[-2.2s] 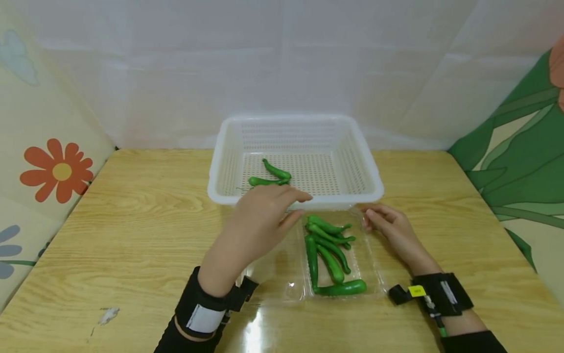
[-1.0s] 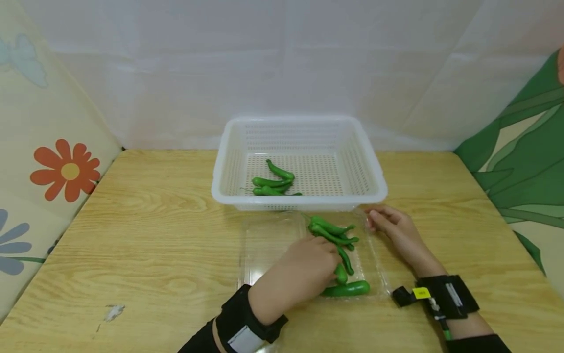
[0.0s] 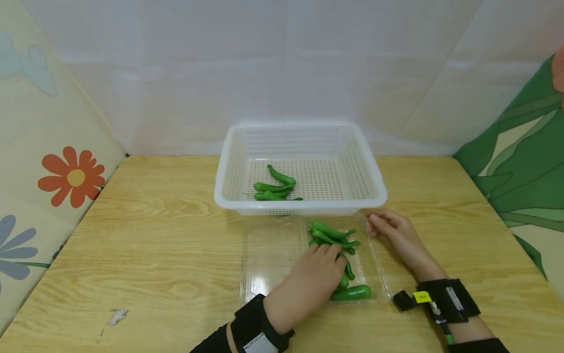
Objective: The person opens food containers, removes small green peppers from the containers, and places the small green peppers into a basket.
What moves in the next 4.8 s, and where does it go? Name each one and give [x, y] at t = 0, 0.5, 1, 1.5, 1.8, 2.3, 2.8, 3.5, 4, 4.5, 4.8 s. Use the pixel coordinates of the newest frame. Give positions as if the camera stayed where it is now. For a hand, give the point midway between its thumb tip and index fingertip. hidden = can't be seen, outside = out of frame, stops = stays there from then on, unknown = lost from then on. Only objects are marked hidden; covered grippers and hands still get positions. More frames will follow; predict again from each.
slender curved green pepper: [347, 266] [344, 270] [345, 272] [345, 275] [344, 275] [342, 276] [341, 277] [356, 274] [357, 267] [343, 247] [328, 231]
left hand: [350, 269] [347, 269] [349, 271] [349, 267] [350, 265] [349, 262] [349, 262] [361, 265] [362, 259] [350, 240] [340, 229]

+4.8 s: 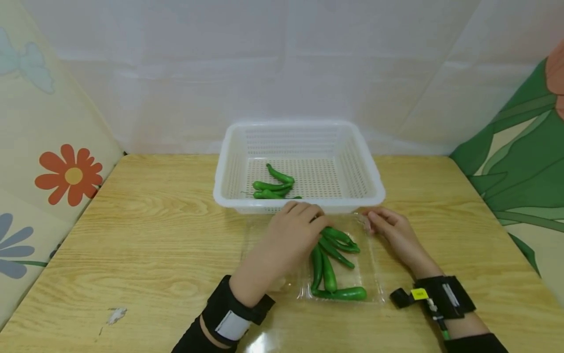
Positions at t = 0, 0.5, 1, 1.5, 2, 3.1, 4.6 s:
slender curved green pepper: [327, 230] [304, 205] [283, 193] [275, 189] [275, 189] [275, 195] [275, 195]
left hand: [338, 227] [315, 203] [292, 190] [282, 188] [280, 186] [287, 187] [357, 260]

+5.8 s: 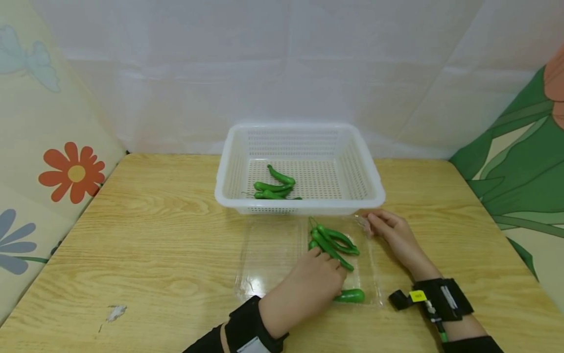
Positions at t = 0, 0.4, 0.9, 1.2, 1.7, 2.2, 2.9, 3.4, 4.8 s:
short plump green pepper: hidden hidden hidden hidden [346, 278] [357, 276] [361, 272] hidden [298, 206]
left hand: [354, 287] [347, 286] [342, 280] [342, 282] [361, 281] [371, 276] [373, 268] [340, 231] [305, 199]

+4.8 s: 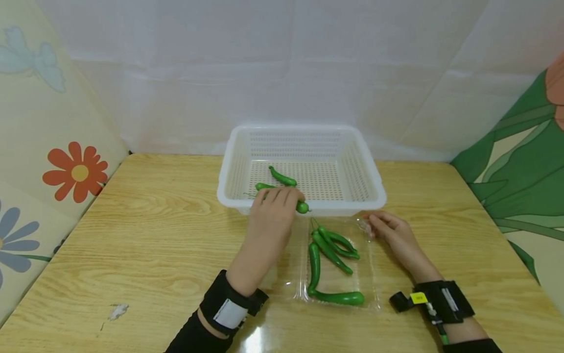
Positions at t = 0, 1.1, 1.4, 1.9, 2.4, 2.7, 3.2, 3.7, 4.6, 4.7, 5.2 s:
left hand: [306, 200] [302, 198] [303, 197] [308, 199] [319, 208] [330, 221] [340, 246] [353, 275] [354, 300] stops

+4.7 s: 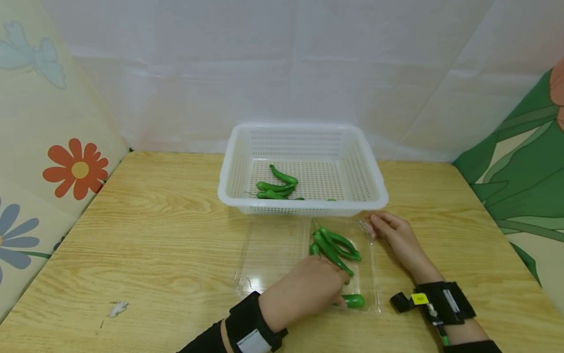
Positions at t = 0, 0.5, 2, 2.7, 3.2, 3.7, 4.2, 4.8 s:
thick long green pepper: [349, 301] [346, 302] [343, 259] [331, 224] [291, 194] [257, 179] [253, 183] [247, 191]
left hand: [355, 300] [351, 301] [351, 253] [337, 223] [296, 193] [262, 179] [254, 183] [257, 186]

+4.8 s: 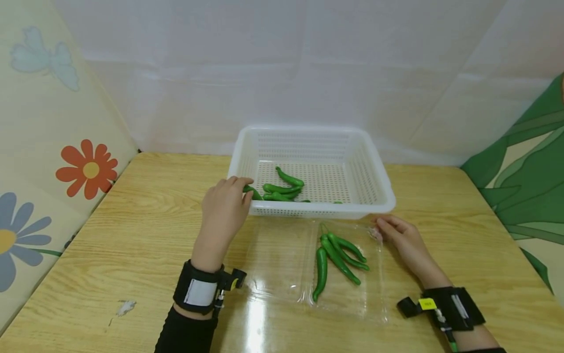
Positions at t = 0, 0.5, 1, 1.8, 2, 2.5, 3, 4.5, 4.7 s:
long dark green pepper: [322, 273] [322, 273] [322, 273] [322, 273] [322, 273] hidden hidden [344, 288] [354, 289]
left hand: [263, 188] [274, 185] [310, 208] [344, 252] [348, 262] [345, 270] [343, 271] [355, 284] [363, 281]

